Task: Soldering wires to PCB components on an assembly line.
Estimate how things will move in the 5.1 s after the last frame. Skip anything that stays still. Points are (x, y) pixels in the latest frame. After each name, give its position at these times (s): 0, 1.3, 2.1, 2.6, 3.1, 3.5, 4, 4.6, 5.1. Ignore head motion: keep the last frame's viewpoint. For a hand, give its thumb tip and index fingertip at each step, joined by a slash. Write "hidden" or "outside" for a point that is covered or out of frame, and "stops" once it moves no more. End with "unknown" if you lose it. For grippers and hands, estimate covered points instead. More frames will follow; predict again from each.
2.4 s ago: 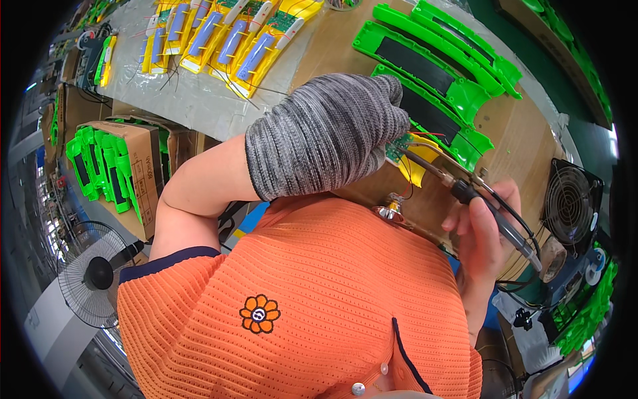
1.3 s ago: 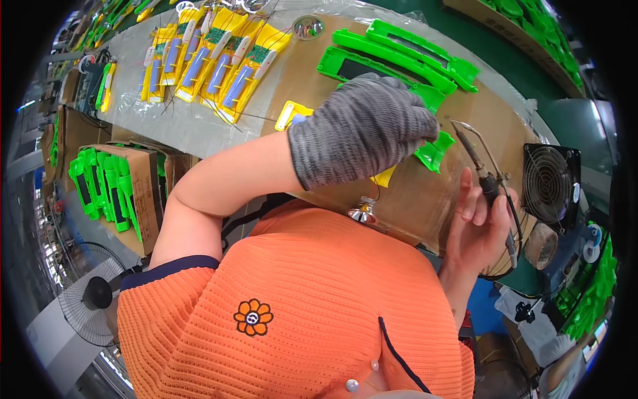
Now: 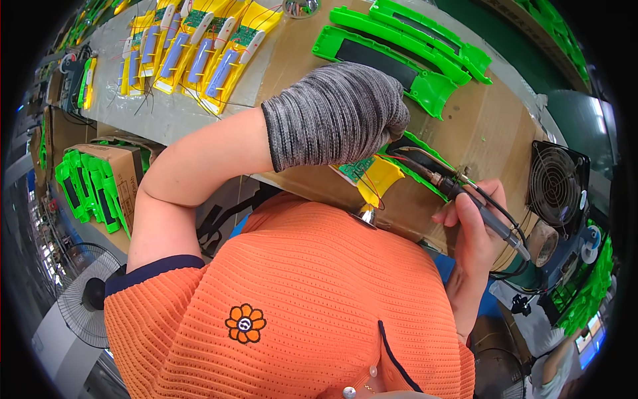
soldering iron with solder feed tube: (459, 195) (474, 197) (475, 219) (475, 218) (493, 200) (502, 205) (500, 209) (482, 243) (458, 235)
yellow housing with battery and circuit board: (349, 167) (357, 159) (391, 177) (391, 177) (391, 177) (391, 177) (391, 177) (380, 156) (386, 168)
green cover with black solar panel: (417, 164) (423, 161) (431, 167) (432, 167) (429, 152) (428, 143) (413, 129) stops
left hand: (380, 133)/(382, 130) (392, 170)/(403, 163) (420, 168)/(418, 157) (420, 168)/(417, 153) (416, 154)/(413, 138) (410, 143)/(406, 133) (371, 218)/(388, 218) (297, 162)/(324, 158) (372, 186)/(387, 182)
right hand: (460, 196)/(469, 193) (484, 205)/(482, 197) (478, 224)/(486, 220) (475, 223)/(482, 218) (503, 210)/(502, 206) (510, 217)/(509, 213) (507, 218)/(508, 212) (495, 260)/(493, 251) (470, 246)/(472, 238)

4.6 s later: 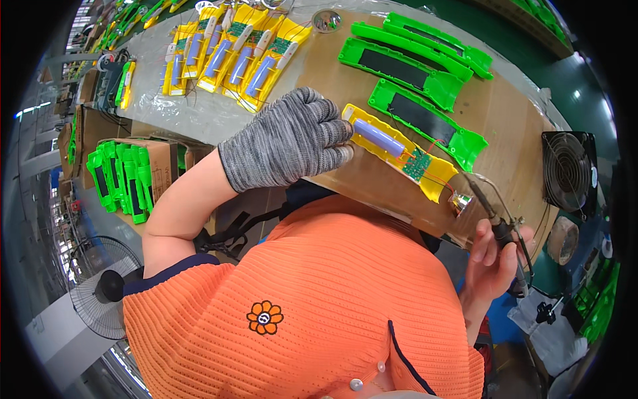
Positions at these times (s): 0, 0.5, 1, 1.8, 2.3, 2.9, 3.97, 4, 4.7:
soldering iron with solder feed tube: (501, 230) (477, 226) (468, 223) (461, 225) (515, 213) (516, 219) (521, 212) (520, 210) (501, 224)
yellow housing with battery and circuit board: (399, 153) (404, 158) (407, 161) (408, 161) (403, 157) (390, 181) outside outside hidden
green cover with black solar panel: (426, 122) (426, 122) (426, 122) (426, 122) (431, 126) (404, 168) outside outside hidden
yellow housing with battery and circuit board: (225, 48) (225, 48) (225, 48) (225, 48) (225, 48) (225, 48) (225, 44) (226, 43) (371, 117)
left hand: (323, 157)/(348, 153) (392, 174)/(405, 168) (397, 163)/(403, 156) (396, 163)/(401, 155) (395, 127)/(421, 97) (370, 169)/(410, 141) (239, 54)/(224, 38) (240, 58)/(224, 39) (361, 139)/(375, 123)
right hand: (515, 245)/(513, 239) (490, 235)/(491, 228) (472, 229)/(482, 224) (466, 232)/(478, 229) (522, 227)/(522, 225) (520, 226)/(520, 231) (529, 221)/(521, 228) (529, 219)/(521, 225) (516, 238)/(515, 229)

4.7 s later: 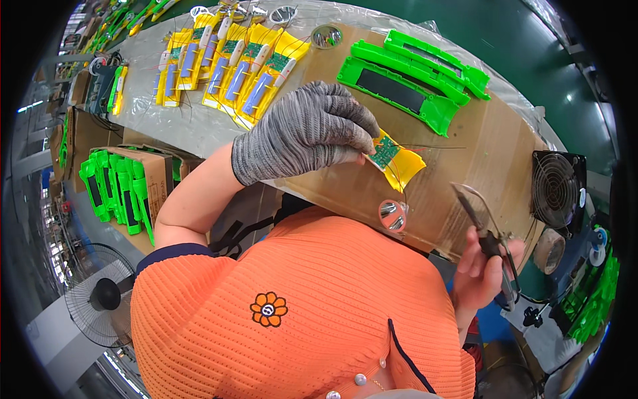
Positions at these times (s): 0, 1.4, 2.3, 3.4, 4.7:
soldering iron with solder feed tube: (488, 243) (449, 206) (496, 198) (486, 198) (481, 199)
green cover with black solar panel: (396, 93) (396, 93) (402, 99) (433, 165) (435, 165)
left hand: (359, 163)/(373, 150) (369, 150)/(375, 143) (399, 102)/(410, 95) (405, 130)/(410, 129) (402, 129)/(410, 129)
right hand: (501, 258)/(502, 248) (455, 212)/(466, 210) (506, 207)/(503, 209) (494, 203)/(499, 200) (487, 204)/(493, 203)

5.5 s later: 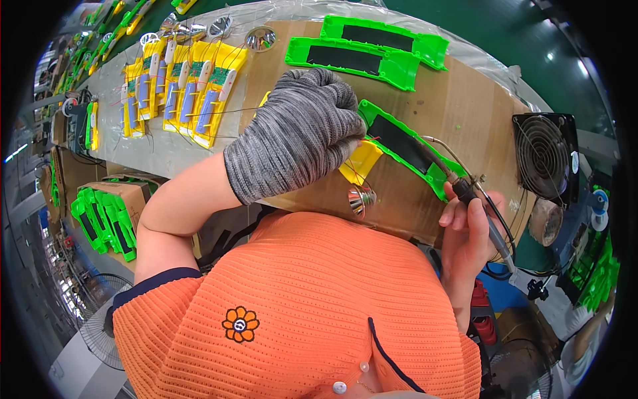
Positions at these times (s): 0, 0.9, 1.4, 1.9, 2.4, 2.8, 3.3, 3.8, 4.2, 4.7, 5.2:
soldering iron with solder feed tube: (466, 194) (475, 204) (470, 200) (481, 202) (483, 175) (481, 212) (481, 179) (488, 186) (481, 177) (477, 176) (526, 241)
yellow housing with battery and circuit board: (324, 140) (356, 142) stops
green cover with black solar panel: (407, 146) (411, 152) (412, 154) (410, 155) (406, 131) (396, 123) (401, 118) (409, 131) (413, 131) (412, 132) (420, 133)
left hand: (347, 144)/(354, 131) (402, 158)/(401, 149) (406, 163)/(404, 153) (402, 171)/(405, 152) (396, 138)/(393, 131) (350, 169)/(333, 167) (391, 145)/(396, 131) (389, 138)/(392, 131) (396, 142)/(395, 134) (397, 138)/(396, 130) (399, 134)/(396, 127)
right hand: (475, 202)/(477, 196) (480, 210)/(490, 206) (471, 208)/(481, 203) (492, 214)/(494, 208) (495, 187)/(492, 184) (492, 225)/(492, 221) (490, 193)/(493, 186) (495, 193)/(506, 189) (485, 181)/(496, 179) (479, 179)/(490, 176) (528, 248)/(536, 244)

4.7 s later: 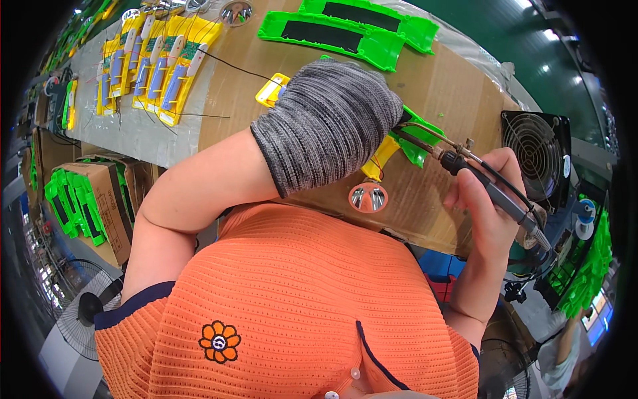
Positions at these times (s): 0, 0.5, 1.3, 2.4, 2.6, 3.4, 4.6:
soldering iron with solder feed tube: (461, 168) (510, 242) (495, 242) (420, 216) (414, 212) (406, 215) (478, 207)
yellow housing with battery and circuit board: (331, 123) (331, 123) (331, 123) (342, 136) (342, 136) (342, 135) (333, 94)
green cover with black solar panel: (392, 115) (401, 117) (395, 117) (372, 105) (372, 105) (372, 105) (364, 76)
left hand: (375, 121)/(375, 113) (377, 116)/(374, 109) (378, 121)/(369, 112) (326, 147)/(335, 140) (327, 147)/(336, 140) (326, 146)/(334, 137) (302, 103)/(367, 68)
right hand: (463, 171)/(475, 169) (511, 249)/(520, 246) (501, 258)/(496, 255) (428, 226)/(438, 220) (419, 219)/(432, 213) (406, 220)/(423, 218) (486, 218)/(482, 222)

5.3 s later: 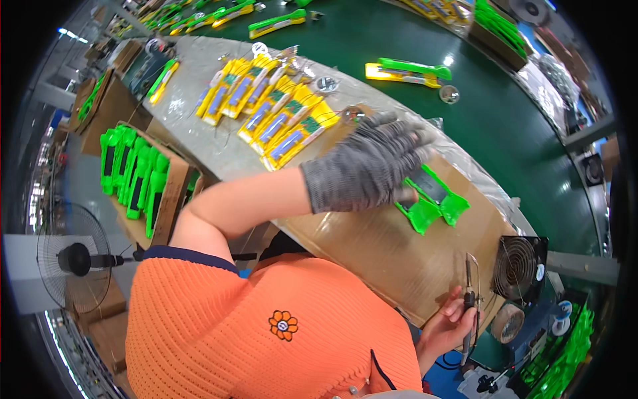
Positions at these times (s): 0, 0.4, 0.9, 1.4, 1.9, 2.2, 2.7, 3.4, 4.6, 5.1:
soldering iron with solder feed tube: (470, 301) (471, 302) (449, 311) (429, 276) (419, 267) (419, 265) (431, 270) (472, 287) (438, 270) (441, 268)
yellow housing with battery and circuit board: (298, 136) (312, 137) (375, 220) (374, 220) (374, 222) (374, 221) (373, 221) (367, 234) stops
green cover with black solar panel: (407, 198) (407, 198) (407, 198) (407, 198) (407, 198) (407, 198) (407, 198) (407, 198) (415, 242) (415, 241)
left hand: (403, 193)/(417, 149) (301, 158)/(298, 135) (362, 228)/(376, 225) (374, 229)/(380, 223) (370, 222)/(376, 214) (369, 222)/(374, 216) (369, 220)/(371, 215) (407, 248)/(429, 237) (394, 211)/(398, 212) (394, 211)/(397, 212)
right hand: (473, 308)/(469, 310) (476, 310)/(470, 315) (453, 323)/(457, 318) (437, 282)/(444, 280) (423, 271)/(432, 269) (423, 268)/(430, 267) (438, 274)/(446, 272) (480, 298)/(480, 291) (440, 271)/(447, 271) (444, 269)/(449, 269)

